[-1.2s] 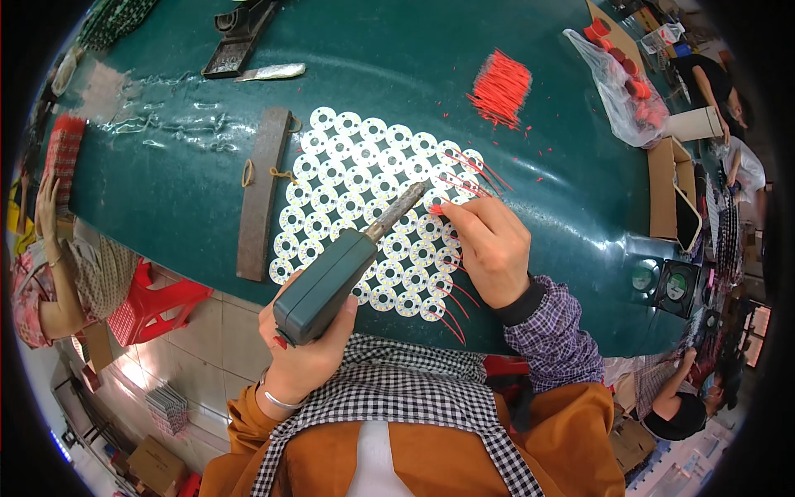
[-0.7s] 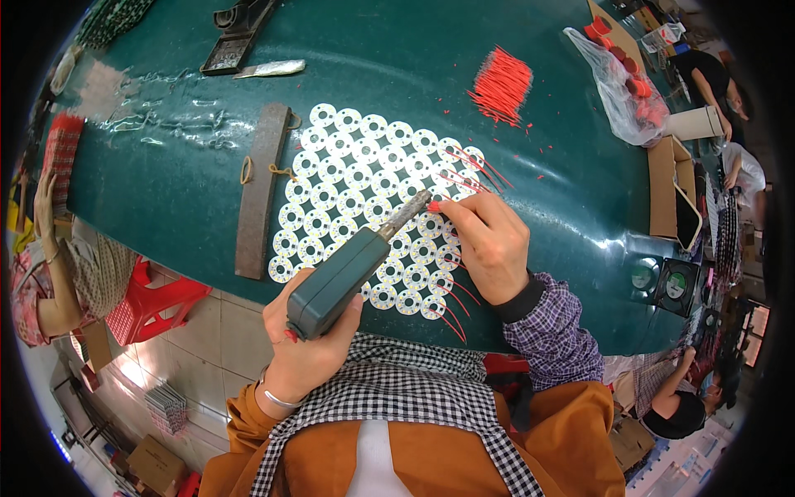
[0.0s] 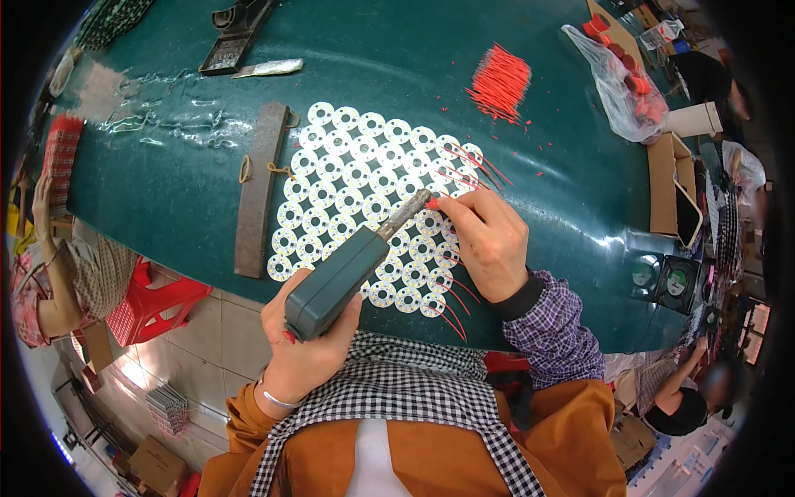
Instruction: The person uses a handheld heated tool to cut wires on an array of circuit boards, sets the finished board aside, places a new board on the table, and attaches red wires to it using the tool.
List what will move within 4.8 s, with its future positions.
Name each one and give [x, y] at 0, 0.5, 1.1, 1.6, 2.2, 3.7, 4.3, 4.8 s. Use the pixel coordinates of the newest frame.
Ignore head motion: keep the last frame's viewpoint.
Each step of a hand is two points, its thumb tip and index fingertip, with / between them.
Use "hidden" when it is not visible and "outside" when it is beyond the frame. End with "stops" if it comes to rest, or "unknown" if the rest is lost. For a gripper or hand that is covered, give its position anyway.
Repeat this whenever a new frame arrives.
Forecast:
dark green soldering gun: [347, 273] [346, 272] [340, 287] [351, 291] [344, 294] [327, 305] [328, 316] [339, 316]
small bunch of short red wires: [434, 204] [434, 205] [438, 226] [438, 224] [437, 225] [427, 229] [430, 251] [431, 250]
left hand: [355, 298]/[348, 284] [353, 300]/[344, 281] [349, 314]/[338, 291] [353, 316]/[346, 297] [354, 318]/[345, 302] [342, 328]/[333, 313] [340, 336]/[326, 314] [347, 336]/[337, 323]
right hand: [459, 219]/[446, 203] [460, 220]/[448, 204] [463, 241]/[453, 225] [460, 241]/[453, 224] [460, 239]/[452, 224] [448, 242]/[443, 230] [450, 262]/[446, 250] [453, 262]/[446, 249]

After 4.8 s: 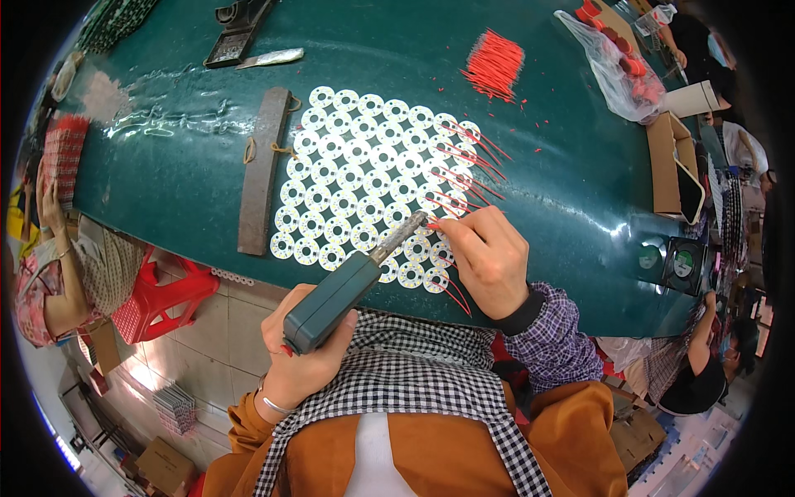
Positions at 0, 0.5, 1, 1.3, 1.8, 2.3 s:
dark green soldering gun: [342, 293] [327, 300] [298, 300] [317, 300] [333, 301] [328, 306]
small bunch of short red wires: [434, 226] [432, 225] [465, 243] [428, 234] stops
left hand: [350, 314]/[339, 300] [347, 319]/[336, 303] [324, 319]/[309, 297] [333, 323]/[320, 299] [342, 322]/[331, 308] [338, 325]/[323, 311]
right hand: [456, 239]/[448, 224] [454, 238]/[448, 225] [486, 255]/[479, 239] [447, 243]/[440, 230] stops

